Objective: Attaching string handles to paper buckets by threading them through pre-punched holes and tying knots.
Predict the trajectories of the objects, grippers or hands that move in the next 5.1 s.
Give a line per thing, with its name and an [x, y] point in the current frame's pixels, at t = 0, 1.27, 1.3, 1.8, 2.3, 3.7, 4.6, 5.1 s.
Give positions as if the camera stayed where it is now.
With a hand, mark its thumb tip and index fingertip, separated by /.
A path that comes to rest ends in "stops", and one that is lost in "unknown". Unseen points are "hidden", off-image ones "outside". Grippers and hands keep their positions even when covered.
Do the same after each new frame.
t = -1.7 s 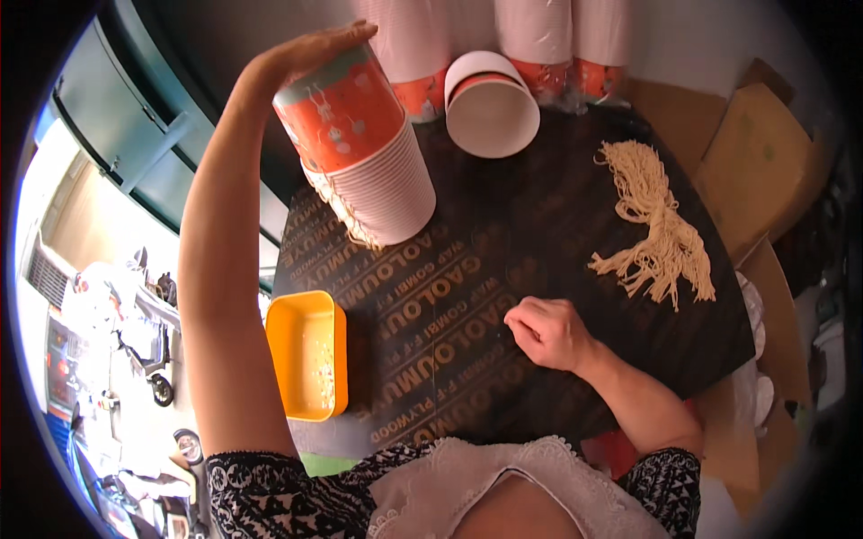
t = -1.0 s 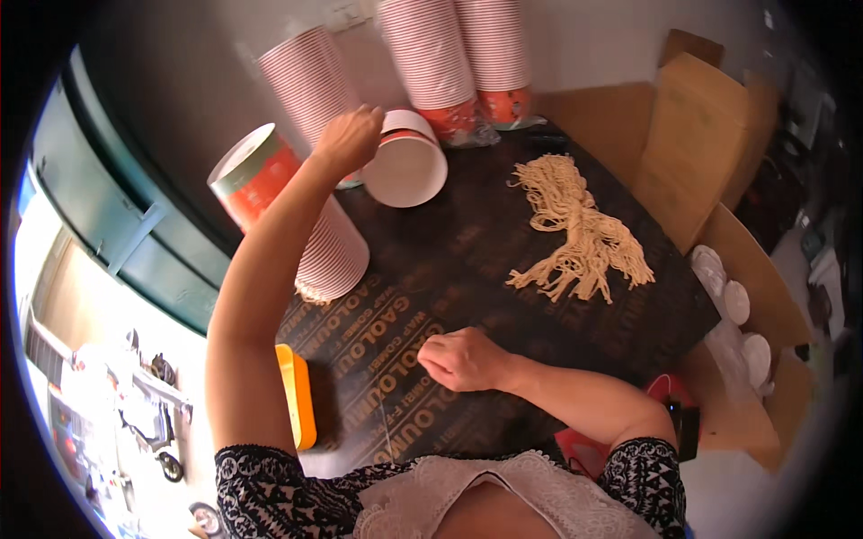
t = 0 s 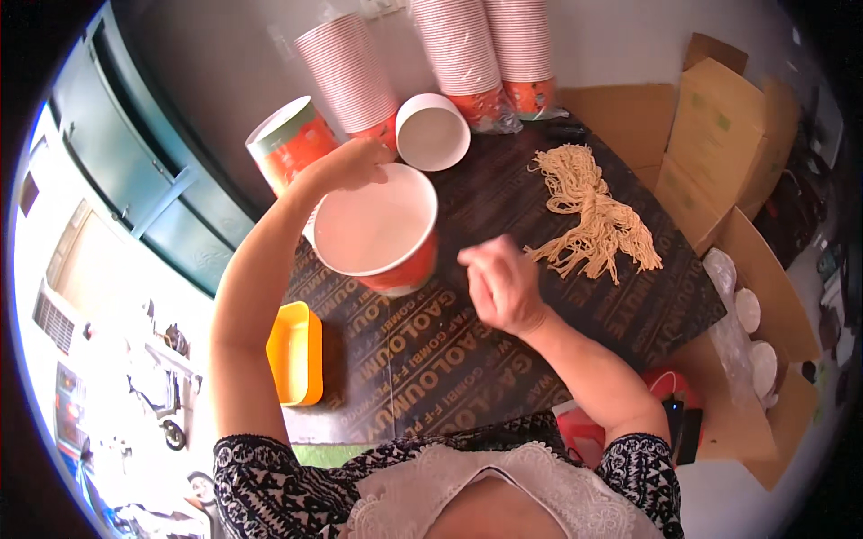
orange printed paper bucket: [380, 229] [425, 250] [422, 250] [411, 255] [422, 253] [443, 242] [436, 224] [416, 259]
left hand: [383, 179]/[383, 169] [408, 276]/[401, 252] [409, 277]/[401, 253] [436, 300]/[426, 293] [440, 304]/[430, 295] [440, 298]/[431, 293] [319, 294]/[318, 292] [279, 344]/[277, 343]
right hand: [473, 270]/[464, 259] [452, 290]/[446, 280] [451, 293]/[446, 282] [451, 291]/[451, 280] [449, 297]/[447, 284] [450, 303]/[453, 297] [469, 265]/[469, 262] [449, 290]/[433, 281]

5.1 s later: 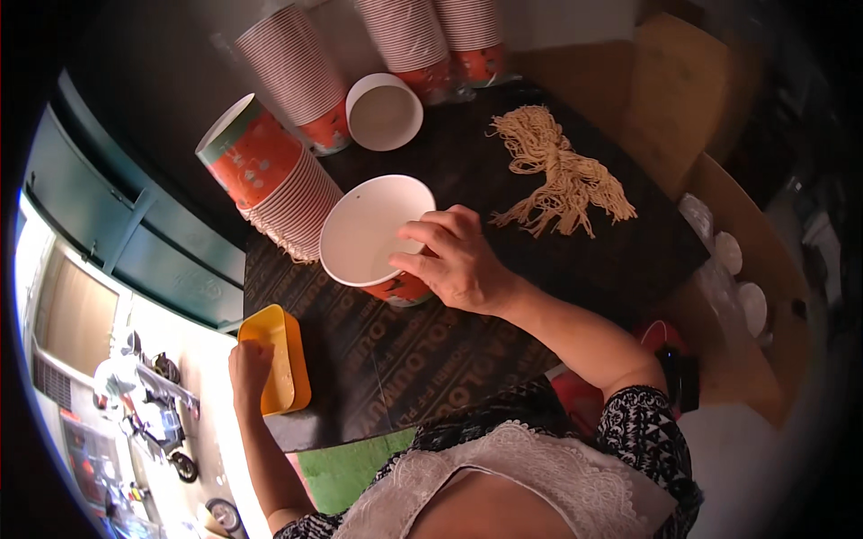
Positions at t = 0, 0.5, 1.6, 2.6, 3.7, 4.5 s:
single beige string: hidden hidden hidden hidden [594, 260] [489, 313]
left hand: [261, 351]/[258, 351] [248, 330]/[240, 311] [285, 330]/[284, 319] [561, 213]/[534, 182] [477, 245]/[508, 258] [414, 307]/[420, 295]
right hand: [420, 267]/[401, 259] [557, 210]/[558, 207] [592, 229]/[595, 234] [527, 320]/[530, 315] [510, 301]/[508, 318] [415, 267]/[410, 280]

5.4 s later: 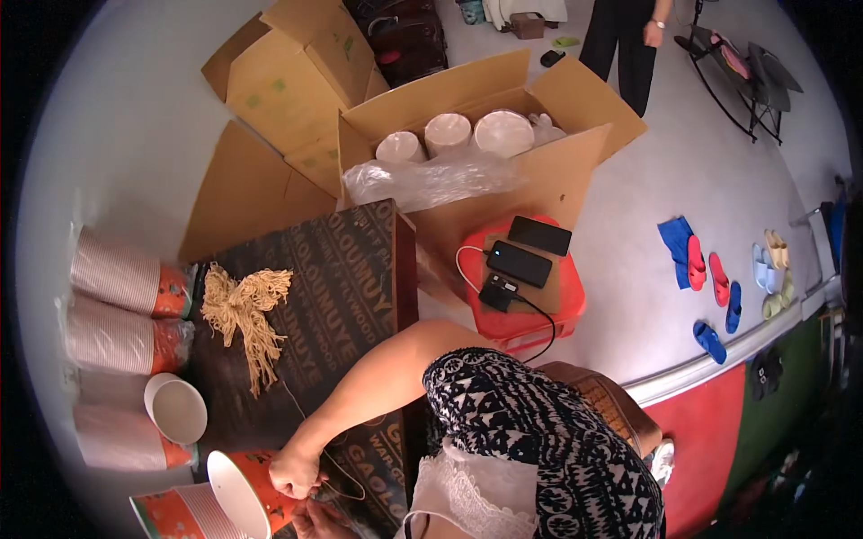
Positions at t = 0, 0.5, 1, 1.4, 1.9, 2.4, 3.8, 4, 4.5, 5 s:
single beige string: [330, 461] [333, 458] [337, 459] [339, 461] [342, 463] [342, 464] [334, 465] [335, 466] [333, 466] [355, 477]
left hand: [306, 500]/[313, 504] [301, 508]/[308, 508] [298, 510]/[309, 511] [298, 512]/[314, 512] [297, 517]/[316, 517] [298, 512]/[322, 509] [305, 516]/[309, 509] [306, 515]/[305, 506] [299, 522]/[298, 513] outside
right hand: [302, 495]/[310, 497] [309, 500]/[307, 495] [309, 503]/[308, 498] [310, 507]/[310, 502] [314, 509]/[314, 501] [317, 509]/[315, 502] [307, 504]/[306, 500] [306, 506]/[305, 502] [303, 503]/[304, 501] [333, 509]/[330, 505]

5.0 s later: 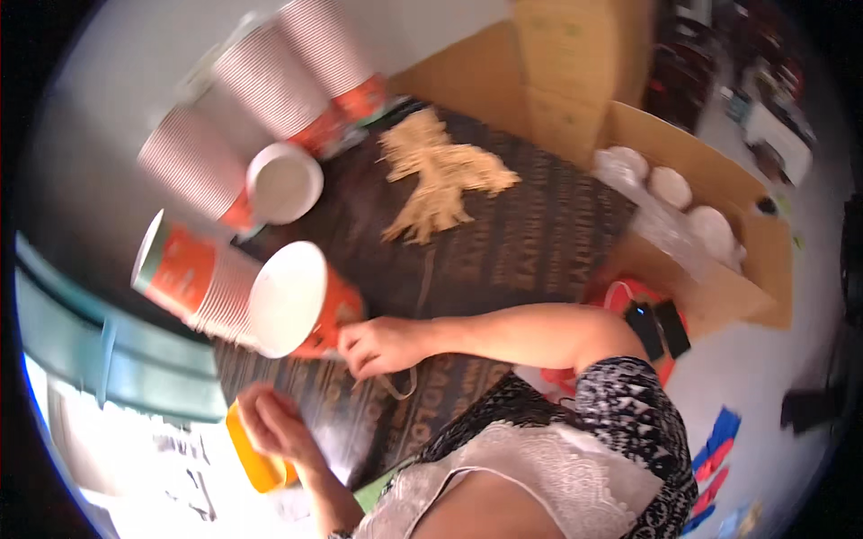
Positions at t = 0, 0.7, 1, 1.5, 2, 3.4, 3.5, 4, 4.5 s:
orange printed paper bucket: [305, 302] [305, 302] [305, 302] [304, 321] [303, 322] [307, 325] [307, 325] [303, 327] [316, 341]
single beige string: [411, 371] [404, 370] [401, 372] [400, 372] [398, 371] [398, 371] [397, 371] [396, 364] [437, 350]
left hand: [259, 396]/[270, 394] [307, 354]/[297, 349] [308, 362]/[302, 359] [302, 334]/[311, 322] [321, 337]/[331, 322] [335, 342]/[341, 325] [336, 342]/[341, 327] [327, 344]/[324, 341] [357, 349]/[349, 353]
right hand: [362, 379]/[363, 374] [361, 323]/[367, 324] [361, 327]/[372, 327] [353, 332]/[370, 333] [353, 334]/[370, 334] [351, 334]/[365, 334] [351, 334]/[364, 334] [346, 316]/[346, 319] [358, 331]/[373, 338]

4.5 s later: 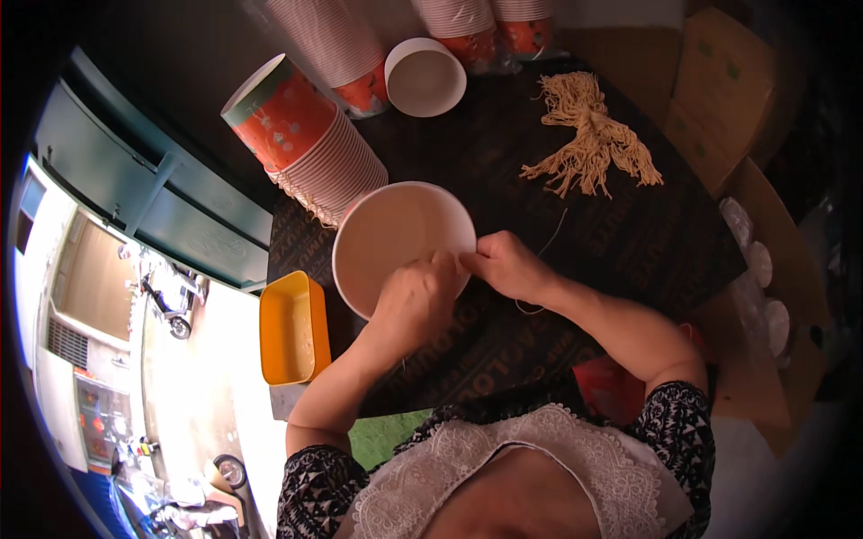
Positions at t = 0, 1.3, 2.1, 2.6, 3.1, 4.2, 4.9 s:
orange printed paper bucket: [402, 248] [386, 220] [389, 216] [386, 220] [389, 215] [391, 214] [389, 221]
single beige string: [531, 310] [524, 286] [515, 278] [452, 310] [464, 308] stops
left hand: [454, 275]/[444, 276] [432, 237]/[435, 244] [449, 242]/[449, 239] [438, 232]/[438, 232] [442, 242]/[442, 238] stops
right hand: [459, 256]/[467, 269] [457, 248]/[454, 245] [451, 233]/[454, 236] [441, 275]/[447, 270] [454, 237]/[444, 223] [449, 232]/[453, 228] [448, 243]/[454, 239]

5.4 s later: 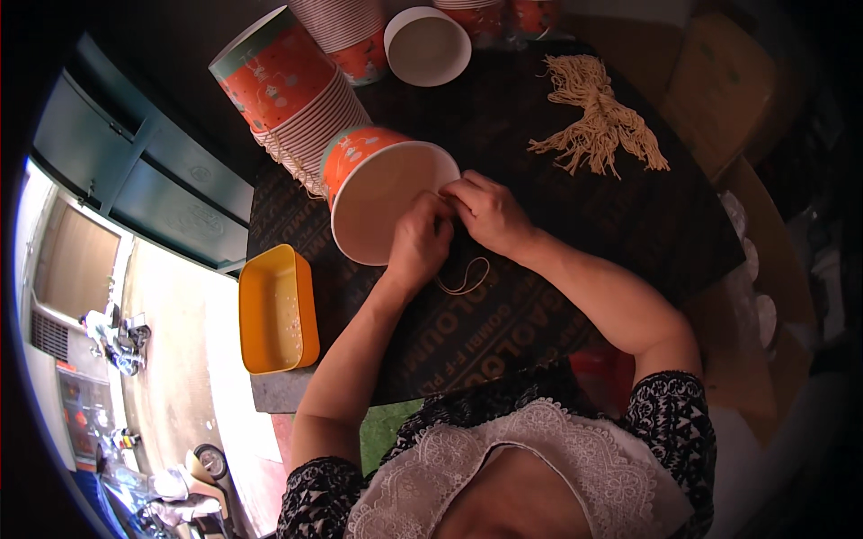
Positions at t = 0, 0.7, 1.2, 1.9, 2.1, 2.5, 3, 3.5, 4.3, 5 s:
orange printed paper bucket: [388, 194] [392, 188] [412, 177] [411, 176] [412, 175] [408, 178] [391, 190] stops
single beige string: [465, 287] [466, 283] [486, 275] [486, 275] [485, 275] [477, 278] [470, 279] stops
left hand: [445, 221]/[445, 213] [444, 215]/[440, 205] [461, 218]/[453, 204] [462, 215]/[451, 205] [463, 220]/[452, 208] [458, 212]/[458, 202] [435, 205]/[433, 201] [431, 203]/[428, 203] [442, 217]/[443, 217] [444, 213]/[445, 207]
right hand: [455, 200]/[448, 193] [458, 205]/[438, 191] [475, 202]/[458, 196] [476, 201]/[464, 195] [476, 204]/[467, 199] [469, 201]/[463, 198] [466, 214]/[460, 210] [466, 208]/[467, 207] stops

